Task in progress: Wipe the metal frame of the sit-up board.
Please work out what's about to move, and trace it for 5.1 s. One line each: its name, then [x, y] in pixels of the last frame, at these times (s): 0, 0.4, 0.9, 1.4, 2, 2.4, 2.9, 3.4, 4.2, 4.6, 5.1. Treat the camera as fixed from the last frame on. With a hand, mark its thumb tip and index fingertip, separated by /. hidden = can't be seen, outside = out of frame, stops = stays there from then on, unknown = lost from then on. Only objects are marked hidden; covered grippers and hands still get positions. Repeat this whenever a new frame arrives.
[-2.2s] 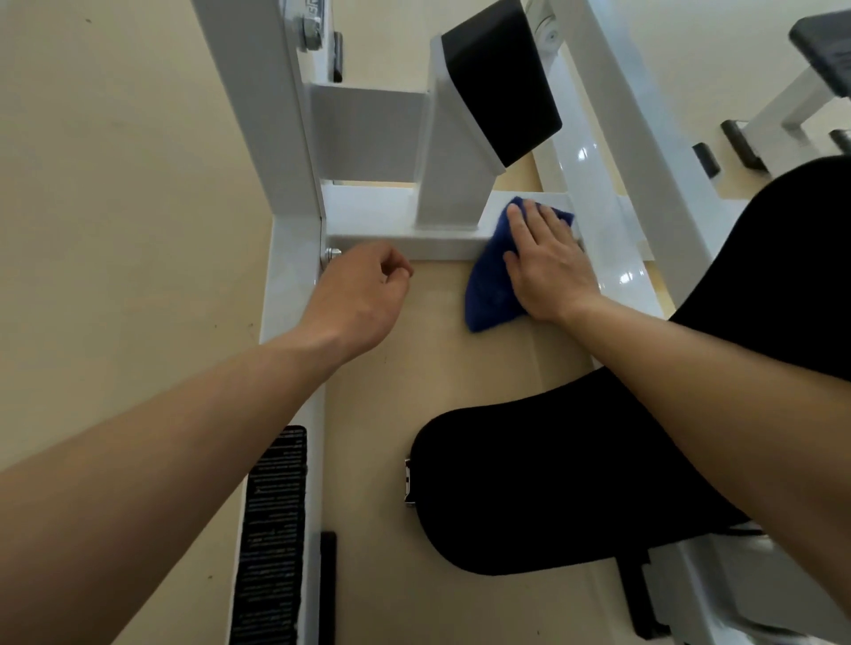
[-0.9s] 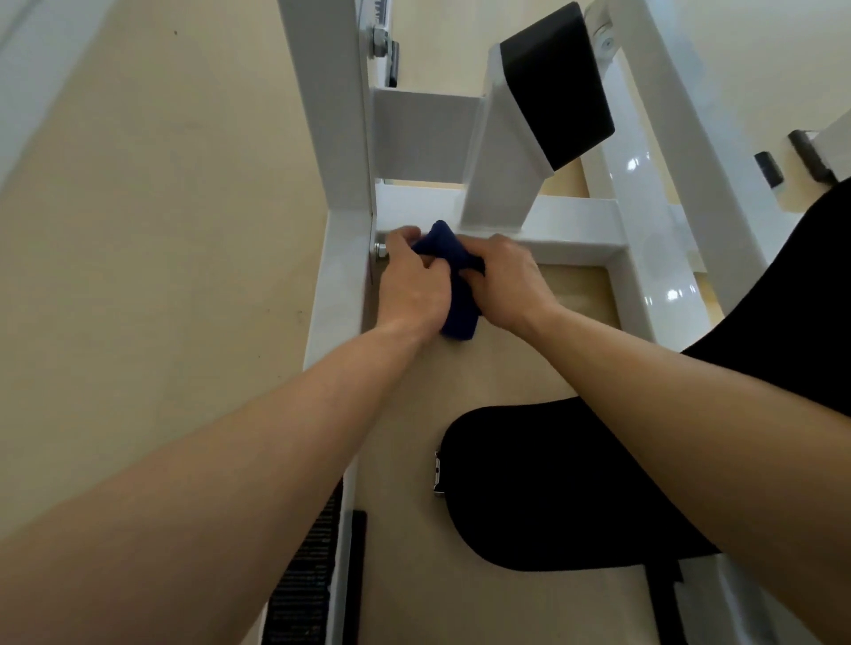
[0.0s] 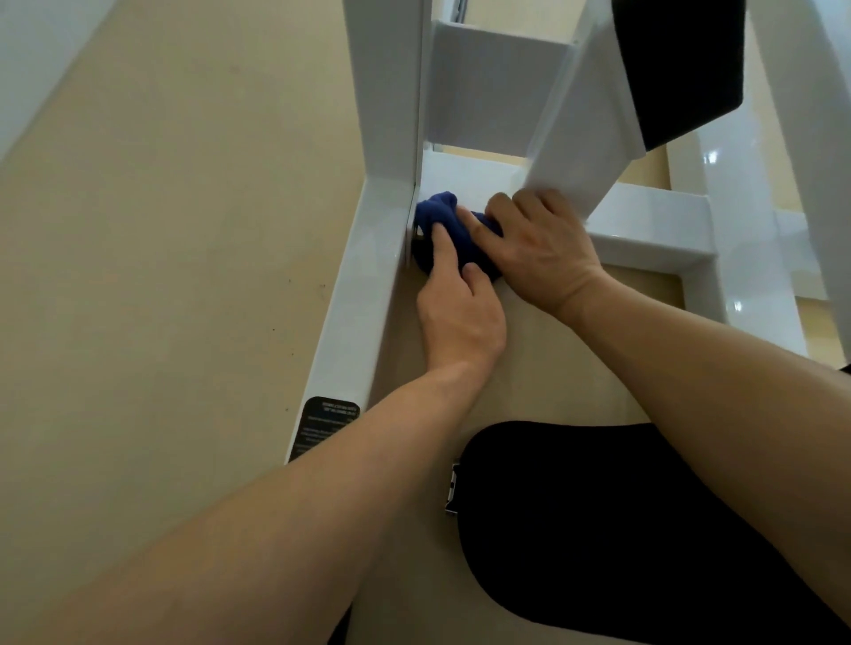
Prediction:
blue cleaning cloth: [452, 234] [494, 253] [487, 249] [545, 259] [554, 248] [637, 259] [636, 263] [408, 244] [244, 352] [247, 350] [218, 344]
black padded belt with strap: [665, 532] [665, 532] [665, 532] [665, 532] [665, 532] [665, 532] [665, 532] [665, 532] [665, 532] outside outside
left hand: [467, 261]/[437, 220] [515, 280]/[478, 226] [503, 281]/[479, 220] [536, 294]/[527, 237] [504, 288]/[534, 272] [490, 254]/[513, 248] [477, 260]/[500, 255] [416, 284]/[449, 182] [218, 379]/[279, 330] [237, 377]/[284, 322] [209, 371]/[254, 323]
right hand: [496, 236]/[477, 196] [529, 263]/[523, 217] [523, 279]/[512, 242] [551, 274]/[583, 285] [552, 243]/[577, 250] [663, 266]/[689, 266] [657, 266]/[672, 258] [432, 245]/[423, 208] [507, 560]/[511, 391] [509, 644]/[448, 434] [504, 596]/[459, 433]

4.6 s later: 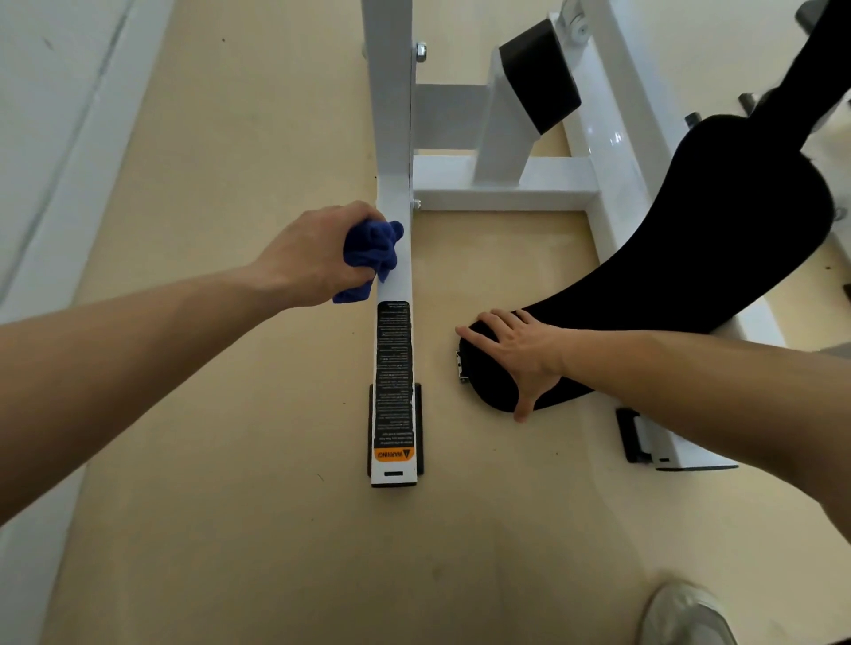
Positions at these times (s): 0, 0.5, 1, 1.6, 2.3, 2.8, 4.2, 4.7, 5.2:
blue cleaning cloth: [368, 253] [352, 255] [354, 254] [225, 206] [247, 207] [443, 272] [625, 314] [628, 303] [633, 344]
black padded belt with strap: [665, 286] [667, 286] [670, 276] [532, 211] [514, 213] [461, 234] stops
left hand: [364, 268]/[384, 236] [348, 270]/[368, 241] [348, 271]/[368, 241] [216, 228]/[235, 193] [245, 229]/[259, 187] [440, 297]/[462, 252] [631, 326]/[632, 308] [631, 324]/[625, 291] [645, 375]/[635, 337]
right hand: [517, 422]/[459, 320] [509, 400]/[465, 321] [463, 311]/[462, 319] [285, 212]/[303, 233] [333, 230]/[329, 204] [492, 336]/[477, 312] [673, 270]/[659, 225] [711, 246]/[720, 240] [713, 249]/[715, 251]

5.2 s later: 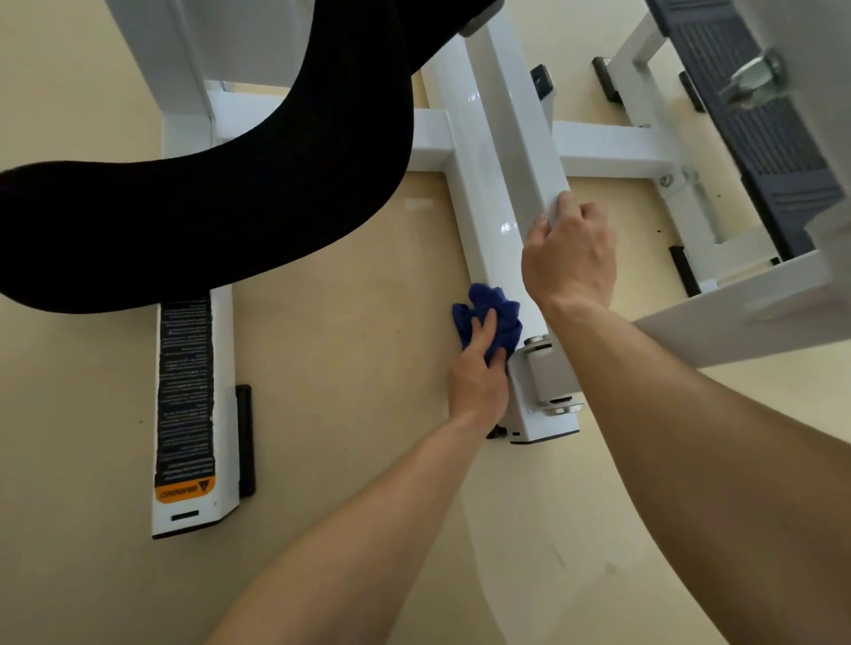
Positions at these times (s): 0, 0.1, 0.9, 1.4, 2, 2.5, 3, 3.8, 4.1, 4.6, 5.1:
blue cleaning cloth: [488, 318] [481, 284] [462, 199] [463, 223] [460, 220] [489, 366] [509, 312] [523, 297] [516, 230] [509, 145] [509, 123]
left hand: [499, 351]/[490, 310] [491, 315]/[481, 278] [477, 230]/[465, 213] [475, 249]/[463, 221] [470, 254]/[462, 216] [511, 409]/[498, 364] [505, 335]/[499, 296] [549, 325]/[556, 276] [537, 252]/[532, 216] [517, 168]/[516, 131] [519, 144]/[512, 113]
right hand: [551, 216]/[555, 218] [550, 218]/[555, 220] [546, 225]/[564, 194] [546, 225]/[563, 193] [546, 227]/[559, 192] [536, 248]/[548, 222] [557, 218]/[556, 209] [581, 234]/[548, 240] [580, 232]/[561, 229] [556, 258]/[559, 230] [554, 266]/[556, 234]

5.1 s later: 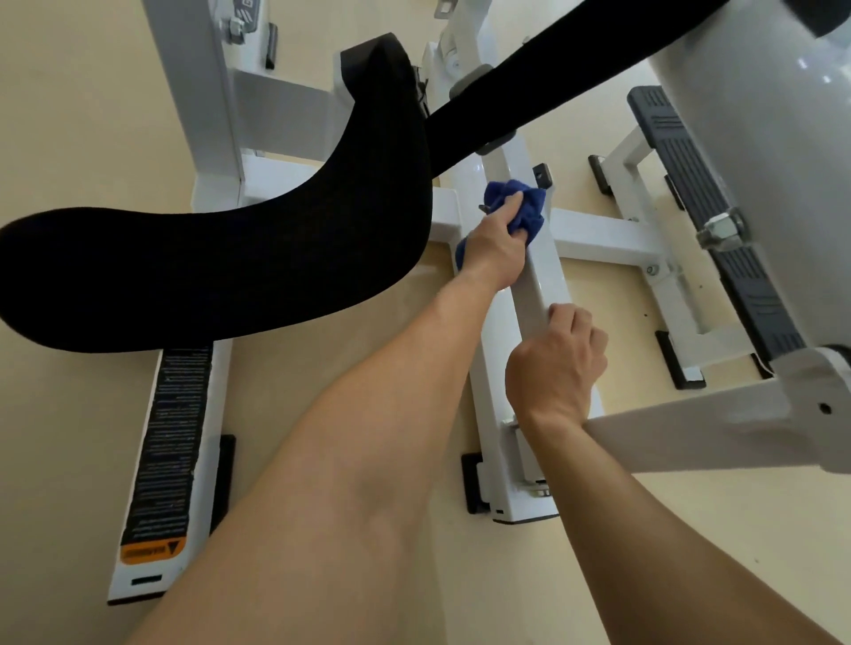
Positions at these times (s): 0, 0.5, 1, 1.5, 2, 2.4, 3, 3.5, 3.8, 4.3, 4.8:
blue cleaning cloth: [512, 213] [500, 350] [413, 402] [325, 507] hidden hidden hidden hidden hidden hidden hidden
left hand: [520, 232]/[515, 204] [499, 332]/[514, 314] [414, 364]/[413, 356] [158, 447]/[185, 453] unknown
right hand: [546, 347]/[550, 317] [535, 332]/[542, 310] [378, 451]/[401, 359] [356, 485]/[350, 452] unknown

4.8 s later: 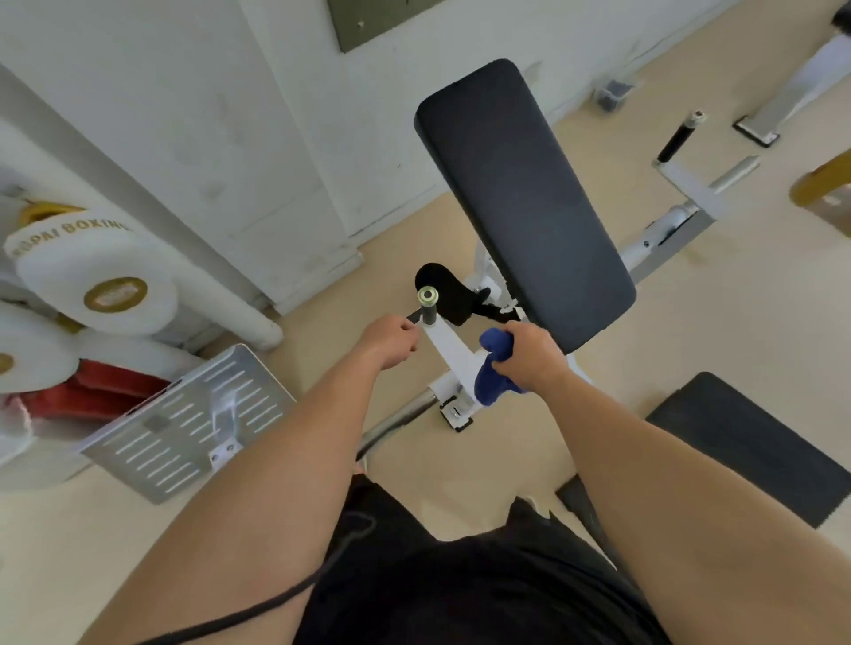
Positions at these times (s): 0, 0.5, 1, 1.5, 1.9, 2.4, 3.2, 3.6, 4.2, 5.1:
blue cleaning cloth: [495, 366] [565, 332] [607, 218] [584, 195] [574, 241] [510, 352] [457, 347] [471, 367] [465, 362] [460, 346]
left hand: [412, 334]/[415, 347] [487, 330]/[486, 339] [551, 224]/[550, 237] [575, 224]/[547, 219] [577, 260]/[574, 265] [493, 368]/[488, 368] [436, 349]/[434, 340] [453, 373]/[453, 368] [452, 370]/[453, 362] [441, 349]/[443, 345]
right hand: [498, 364]/[497, 343] [568, 329]/[566, 315] [610, 216]/[612, 198] [586, 192]/[578, 178] [574, 235]/[564, 224] [517, 339]/[510, 333] [452, 337]/[464, 347] [468, 355]/[477, 363] [461, 352]/[470, 354] [452, 340]/[459, 331]

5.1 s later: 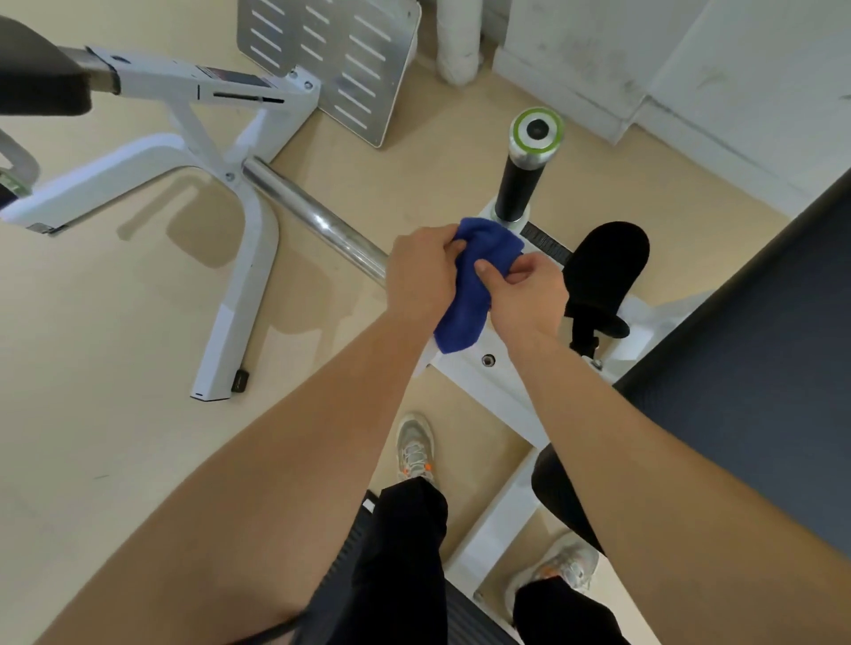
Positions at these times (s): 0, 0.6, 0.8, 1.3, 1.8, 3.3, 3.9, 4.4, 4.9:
blue cleaning cloth: [472, 282] [507, 379] [489, 356] [484, 345] [490, 348] [483, 384] [514, 378] [509, 376] [523, 383]
left hand: [451, 244]/[464, 249] [471, 390]/[477, 410] [455, 376]/[446, 375] [467, 341]/[487, 346] [470, 342]/[482, 348] [462, 375]/[458, 377] [501, 354]/[511, 336] [507, 349]/[512, 340] [519, 371]/[538, 356]
right hand: [480, 262]/[503, 270] [516, 359]/[523, 351] [495, 344]/[495, 325] [488, 310]/[485, 329] [488, 323]/[484, 329] [491, 373]/[503, 371] [530, 361]/[529, 347] [525, 377]/[535, 360] [527, 395]/[558, 380]

